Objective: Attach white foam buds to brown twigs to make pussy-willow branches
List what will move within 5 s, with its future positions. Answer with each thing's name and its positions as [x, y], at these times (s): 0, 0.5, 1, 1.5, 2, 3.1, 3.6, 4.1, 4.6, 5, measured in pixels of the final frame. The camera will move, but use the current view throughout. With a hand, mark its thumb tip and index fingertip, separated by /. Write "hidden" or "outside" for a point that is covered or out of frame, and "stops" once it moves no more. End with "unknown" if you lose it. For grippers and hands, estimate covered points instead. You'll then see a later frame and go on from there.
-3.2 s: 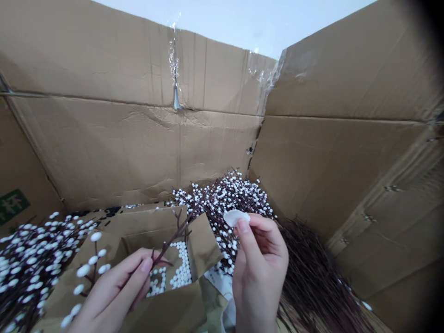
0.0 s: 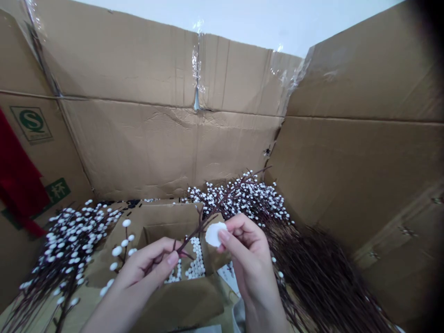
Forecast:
bare brown twig: [207, 219] [188, 194] [186, 186] [189, 189] hidden [206, 217] [215, 226] [217, 228] [213, 220] [211, 219]
small white paper scrap: [216, 234] [212, 291] outside outside outside [234, 218] [234, 218] [237, 220] [236, 223] [241, 222]
left hand: [183, 249]/[184, 264] [155, 246]/[162, 249] [148, 254]/[152, 258] [148, 263]/[150, 266] unknown
right hand: [219, 226]/[223, 234] [224, 295]/[214, 299] outside unknown

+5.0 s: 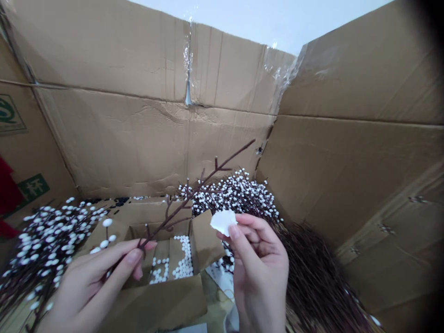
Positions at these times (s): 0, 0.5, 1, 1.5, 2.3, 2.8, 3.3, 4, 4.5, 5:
bare brown twig: [196, 218] [195, 217] [207, 226] [191, 215] [206, 228] [201, 223] [191, 211] [204, 225] stops
small white paper scrap: [223, 222] [242, 215] [244, 215] [250, 218] [248, 222] [247, 220] [249, 218] [248, 222] [247, 224] [243, 223]
right hand: [229, 222]/[237, 218] [243, 218]/[248, 218] [248, 217]/[252, 222] [254, 221]/[258, 223] [251, 222]/[260, 225] [251, 223]/[257, 226] [253, 221]/[260, 224] [252, 224]/[260, 229] [252, 227]/[257, 232] [247, 228]/[257, 229]

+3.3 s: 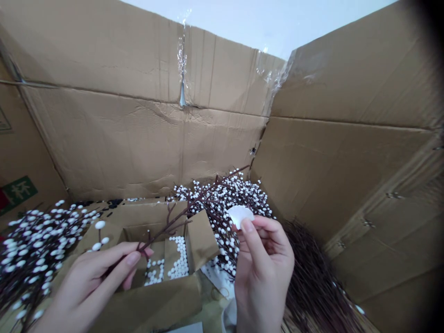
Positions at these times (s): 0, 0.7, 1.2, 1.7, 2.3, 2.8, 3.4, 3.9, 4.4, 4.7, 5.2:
bare brown twig: [185, 211] [198, 224] [198, 224] [199, 224] [198, 225] [199, 227] [198, 227] [196, 224] [193, 224] [182, 215] [181, 212]
small white paper scrap: [240, 216] [240, 220] [238, 222] [234, 221] [233, 221] [234, 223] [233, 226] [233, 226] [231, 225] [225, 225] [242, 227]
left hand: [135, 253]/[145, 259] [143, 260]/[149, 256] [142, 262]/[150, 256] [140, 261]/[149, 257] [141, 262]/[151, 257] [142, 269]/[151, 267] [135, 263]/[147, 255] [133, 261]/[147, 251] [128, 260]/[146, 251] [127, 259]/[145, 250] [133, 253]/[144, 247]
right hand: [244, 219]/[250, 222] [243, 222]/[250, 225] [243, 224]/[247, 229] [239, 226]/[247, 226] [237, 224]/[246, 225] [237, 227]/[246, 229] [235, 227]/[245, 228] [236, 229]/[244, 233] [234, 227]/[243, 229] [228, 227]/[236, 227] [241, 225]/[250, 219]

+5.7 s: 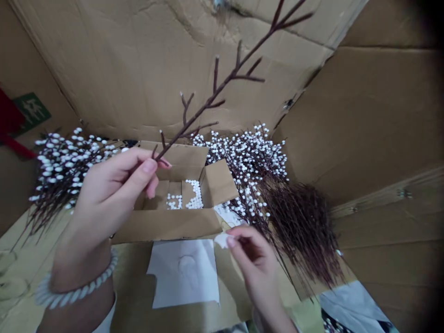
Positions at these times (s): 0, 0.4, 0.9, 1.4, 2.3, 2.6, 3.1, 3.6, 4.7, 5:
bare brown twig: [214, 96] [192, 104] [184, 117] [188, 116] [216, 98] [202, 119] [214, 154] [214, 158] stops
small white paper scrap: [223, 240] [190, 257] [190, 260] [188, 261] [217, 248] [253, 188] [301, 157] [272, 154] [301, 157] [290, 155]
left hand: [154, 162]/[167, 172] [142, 157]/[162, 171] [144, 154]/[164, 170] [152, 158]/[167, 171] [151, 162]/[154, 183] [143, 163]/[151, 177] [162, 173]/[171, 178] [169, 173]/[174, 178] [169, 177]/[177, 178] [167, 175]/[174, 177]
right hand: [229, 236]/[227, 238] [199, 254]/[192, 259] [197, 258]/[188, 260] [197, 258]/[190, 261] [215, 247]/[217, 247] [250, 189]/[253, 184] [296, 159]/[304, 159] [272, 161]/[280, 154] [294, 162]/[313, 160] [288, 158]/[293, 157]

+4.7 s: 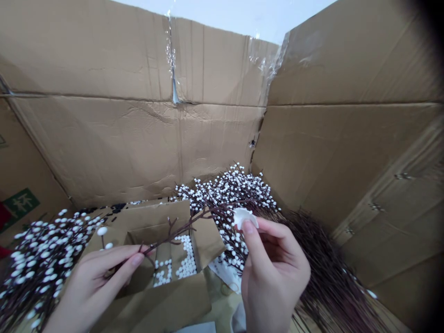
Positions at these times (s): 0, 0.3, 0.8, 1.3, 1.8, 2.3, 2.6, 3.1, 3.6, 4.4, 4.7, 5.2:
bare brown twig: [191, 222] [189, 219] [190, 219] [190, 220] [191, 224] [191, 221] [190, 221] [189, 222] [185, 218] [184, 218] [183, 216] [181, 213]
small white paper scrap: [244, 218] [238, 216] [225, 219] [228, 221] [222, 222] [208, 231] [204, 231] [200, 233] [198, 229] [194, 228] [200, 231] [203, 235]
left hand: [142, 255]/[151, 254] [139, 254]/[149, 252] [142, 255]/[148, 253] [141, 257]/[149, 256] [143, 259]/[150, 258] [142, 258]/[150, 257] [142, 256]/[150, 255] [142, 253]/[151, 256] [141, 251]/[146, 264] [135, 251]/[142, 269] [135, 250]/[145, 263] [133, 250]/[142, 261]
right hand: [242, 222]/[250, 221] [238, 218]/[240, 218] [225, 220]/[226, 222] [233, 227]/[231, 224] [227, 227]/[223, 225] [218, 234]/[210, 237] [214, 233]/[205, 236] [211, 236]/[201, 238] [209, 233]/[201, 236] [202, 229]/[197, 233] [201, 227]/[204, 233] [204, 231]/[205, 236]

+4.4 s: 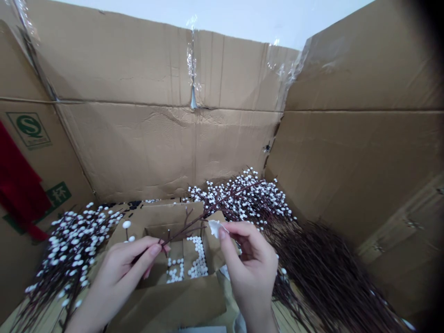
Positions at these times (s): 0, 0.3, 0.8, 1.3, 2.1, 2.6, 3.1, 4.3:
bare brown twig: [202, 217] [201, 216] [199, 212] [203, 217] [197, 214] [194, 205] [197, 198] [169, 190]
small white paper scrap: [215, 228] [221, 230] [225, 234] [204, 237] [228, 251] hidden hidden hidden
left hand: [158, 245]/[163, 262] [159, 243]/[165, 257] [157, 243]/[163, 254] [163, 244]/[167, 256] [156, 244]/[161, 262] [146, 247]/[154, 275] [146, 248]/[153, 249] [136, 245]/[134, 229]
right hand: [222, 229]/[218, 232] [223, 227]/[225, 233] [226, 231]/[227, 236] [215, 240]/[207, 244] [229, 249]/[233, 253] unknown

